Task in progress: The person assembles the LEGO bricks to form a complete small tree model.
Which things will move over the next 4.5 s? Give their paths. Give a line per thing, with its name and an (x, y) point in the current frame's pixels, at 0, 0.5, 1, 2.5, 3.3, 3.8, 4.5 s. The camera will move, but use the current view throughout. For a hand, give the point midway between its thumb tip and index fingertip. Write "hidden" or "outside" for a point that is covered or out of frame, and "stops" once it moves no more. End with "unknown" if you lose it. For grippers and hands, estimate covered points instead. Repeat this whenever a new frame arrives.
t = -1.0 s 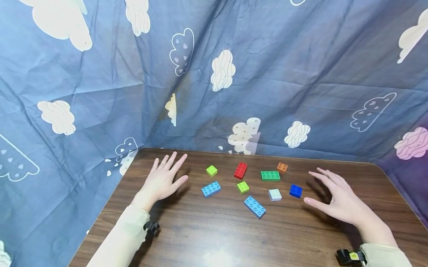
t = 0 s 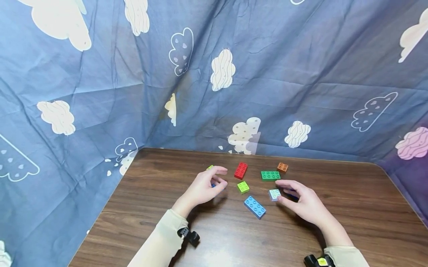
white square brick: (275, 194) (275, 194) (275, 194) (257, 180) (250, 183) stops
left hand: (233, 177) (244, 182) (248, 185) (252, 185) stops
right hand: (283, 190) (279, 192) (277, 194) (261, 179) (256, 182) stops

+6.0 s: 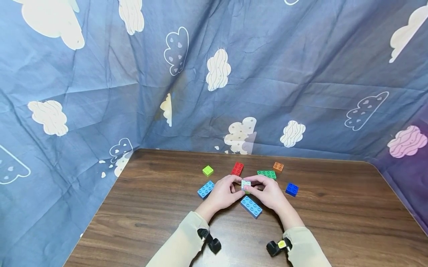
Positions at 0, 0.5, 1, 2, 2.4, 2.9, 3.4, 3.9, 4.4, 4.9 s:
right hand: (251, 183) (251, 183) (251, 184) (293, 174) (298, 182) (300, 186) stops

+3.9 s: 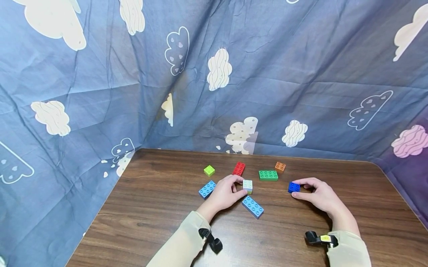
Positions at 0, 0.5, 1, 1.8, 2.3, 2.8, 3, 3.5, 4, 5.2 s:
dark blue square brick: (294, 188) (295, 187) (294, 187) (294, 187) (293, 180) (289, 173) (285, 171) (270, 167) (254, 173) (248, 179)
right hand: (299, 188) (300, 188) (299, 187) (300, 187) (298, 180) (294, 173) (291, 171) (275, 167) (261, 173) (255, 178)

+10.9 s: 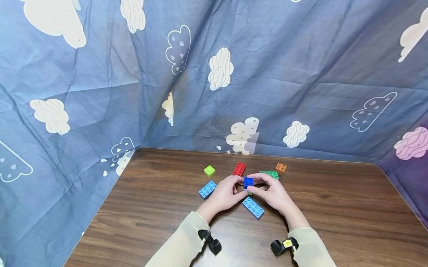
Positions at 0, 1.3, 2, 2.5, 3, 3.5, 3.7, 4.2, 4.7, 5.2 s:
light blue long brick: (208, 189) (208, 189) (209, 189) (208, 188) (209, 187) (209, 186) (209, 186) (210, 181) (213, 170) (221, 170)
left hand: (253, 187) (220, 180) (221, 186) (220, 187) (218, 187) (218, 187) (218, 186) (218, 181) (225, 169) (234, 168)

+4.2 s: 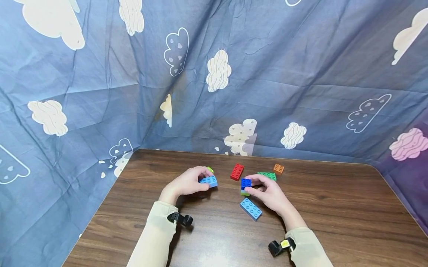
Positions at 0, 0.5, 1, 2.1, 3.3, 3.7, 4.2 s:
light blue long brick: (208, 182) (211, 171) (219, 171) (234, 179) (237, 180) stops
left hand: (216, 182) (223, 170) (232, 169) (247, 177) (249, 179) stops

